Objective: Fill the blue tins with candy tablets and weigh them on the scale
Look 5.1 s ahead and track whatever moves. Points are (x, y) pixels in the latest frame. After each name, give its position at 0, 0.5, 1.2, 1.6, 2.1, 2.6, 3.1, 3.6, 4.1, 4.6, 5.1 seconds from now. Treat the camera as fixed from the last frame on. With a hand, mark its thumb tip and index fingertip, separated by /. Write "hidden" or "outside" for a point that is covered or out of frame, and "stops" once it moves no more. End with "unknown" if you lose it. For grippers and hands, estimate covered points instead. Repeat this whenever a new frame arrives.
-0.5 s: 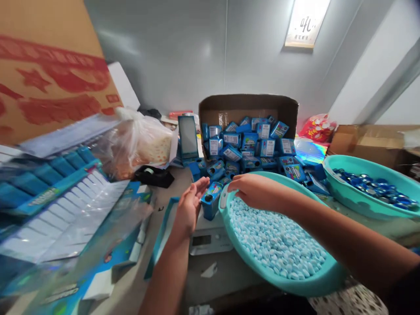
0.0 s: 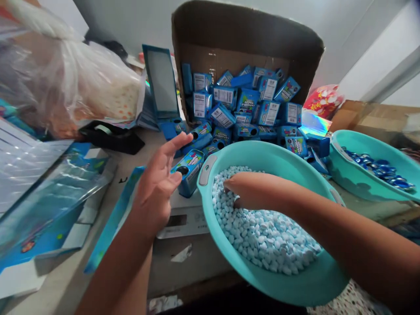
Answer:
blue candy tin: (189, 171) (189, 171) (189, 171) (189, 171) (189, 171) (232, 139) (242, 170) (252, 175) (248, 181) (247, 182) (245, 182)
handful of pale blue candy tablets: hidden hidden hidden hidden hidden (253, 206) (267, 179) (292, 131) (271, 149) (277, 151) (277, 146)
left hand: (180, 169)/(184, 135) (203, 235)/(205, 217) (178, 169)/(178, 160) (231, 201)/(230, 189) (205, 175)/(169, 148) (246, 138)/(224, 136) (248, 170)/(246, 163) (265, 178)/(264, 168) (267, 181)/(266, 181) (263, 182)/(264, 180) (258, 180)/(264, 170)

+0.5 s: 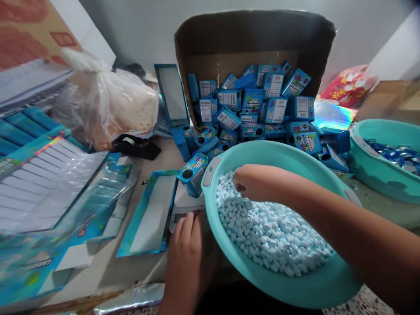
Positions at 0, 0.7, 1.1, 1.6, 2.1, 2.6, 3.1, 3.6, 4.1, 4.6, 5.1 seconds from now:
blue candy tin: (194, 174) (194, 174) (194, 174) (194, 174) (231, 143) (246, 172) (253, 176) (250, 182) (249, 184) (247, 184) (247, 181)
handful of pale blue candy tablets: hidden hidden hidden hidden (257, 207) (266, 181) (282, 134) (265, 152) (269, 154) (265, 150) (269, 150)
left hand: (210, 233)/(211, 216) (181, 174)/(181, 166) (229, 202)/(230, 191) (206, 178)/(175, 155) (239, 143)/(223, 141) (250, 172)/(249, 165) (263, 180)/(264, 170) (266, 182)/(265, 183) (263, 184)/(264, 182) (258, 182)/(264, 172) (259, 183)/(263, 171)
right hand: (245, 195)/(242, 196) (244, 223)/(230, 199) (247, 222)/(235, 202) (246, 196)/(243, 180) (256, 234)/(243, 201) (255, 224)/(242, 211) (277, 102)/(276, 119) (265, 124)/(267, 134) (268, 130)/(272, 135) (271, 131)/(269, 137) (293, 111)/(268, 136)

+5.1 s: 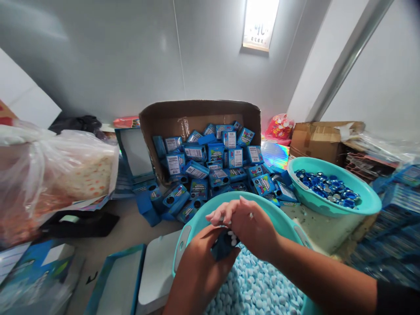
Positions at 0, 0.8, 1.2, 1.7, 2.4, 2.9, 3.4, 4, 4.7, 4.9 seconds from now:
blue candy tin: (222, 245) (219, 233) (218, 232) (214, 239) (152, 233) (157, 257) stops
left hand: (233, 247)/(234, 234) (226, 235)/(224, 223) (226, 234)/(223, 221) (226, 235)/(225, 223) (160, 231)/(132, 210) (139, 265)/(134, 242) outside (117, 308)/(119, 294) (74, 294)/(71, 287) (67, 306)/(64, 300)
right hand: (243, 197)/(230, 223) (225, 218)/(225, 223) (226, 213)/(229, 225) (218, 225)/(220, 238) (239, 235)/(220, 237) unknown

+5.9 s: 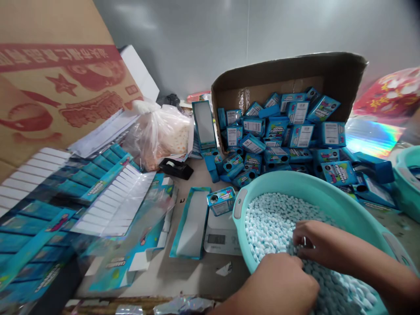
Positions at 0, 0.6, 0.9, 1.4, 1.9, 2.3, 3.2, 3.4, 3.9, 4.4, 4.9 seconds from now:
blue candy tin: (222, 201) (222, 201) (222, 201) (269, 198) (232, 194) (215, 201) (215, 201) (215, 201) (215, 201) (215, 201) (220, 205)
left hand: (306, 303)/(300, 296) (307, 290)/(319, 278) (220, 205)/(201, 184) (271, 216)/(287, 208) (233, 210)/(231, 194) (183, 206)/(166, 190) (171, 217)/(170, 210) (172, 216)/(172, 211) (175, 218)/(174, 212) (167, 226)/(167, 218) (225, 213)/(214, 201)
right hand: (306, 250)/(298, 253) (301, 247)/(299, 251) (287, 215)/(290, 228) (297, 189)/(273, 199) (287, 206)/(275, 194) (286, 236)/(277, 212) (300, 251)/(290, 248) (302, 250)/(293, 250) (306, 252)/(295, 247) (307, 254)/(294, 249) (279, 235)/(276, 230)

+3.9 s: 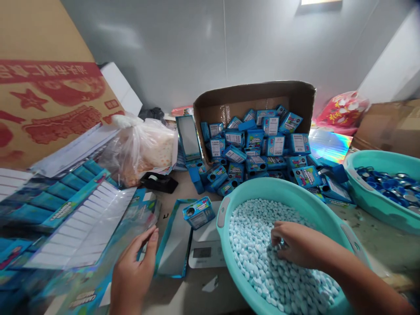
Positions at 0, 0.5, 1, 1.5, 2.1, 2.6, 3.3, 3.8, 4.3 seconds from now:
blue candy tin: (199, 213) (199, 213) (203, 216) (247, 198) (240, 194) (251, 203) (256, 218) stops
handful of pale blue candy tablets: hidden hidden hidden (258, 246) (252, 235) (283, 216) (281, 198) (282, 202) (273, 204)
left hand: (157, 235)/(157, 230) (148, 245)/(148, 237) (208, 223)/(197, 213) (249, 206)/(241, 198) (243, 201)/(234, 189) (254, 210)/(252, 193) (260, 230)/(270, 206) (263, 232)/(271, 207) (265, 232)/(272, 211)
right hand: (285, 253)/(276, 250) (286, 254)/(276, 252) (260, 239)/(259, 235) (244, 221)/(235, 232) (247, 213)/(234, 221) (280, 193)/(273, 193) (285, 180)/(280, 178) (287, 183)/(285, 182) (280, 186)/(276, 190)

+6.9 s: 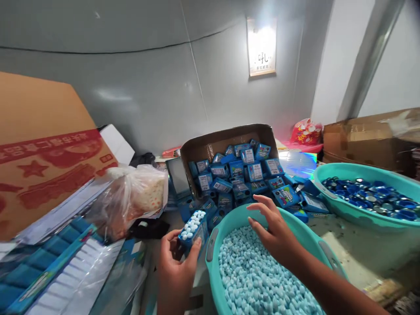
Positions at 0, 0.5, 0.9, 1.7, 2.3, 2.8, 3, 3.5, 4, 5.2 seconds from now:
blue candy tin: (194, 232) (188, 254) (188, 254) (188, 254) (187, 243) (230, 243) (228, 247) (183, 251) (189, 255) (189, 255)
left hand: (198, 236)/(182, 232) (184, 272)/(158, 261) (146, 299)/(139, 301) (158, 296)/(152, 293) (193, 247)/(178, 236) (224, 254)/(226, 223) (221, 256)/(221, 226) (182, 256)/(168, 248) (185, 259)/(174, 236) (142, 268)/(154, 281)
right hand: (249, 218)/(245, 212) (244, 226)/(240, 222) (242, 227)/(240, 228) (240, 234)/(239, 237) (242, 232)/(238, 227) (265, 275)/(252, 263) (269, 269)/(264, 262) (250, 286)/(249, 292) (247, 285)/(246, 288) (251, 291)/(247, 291)

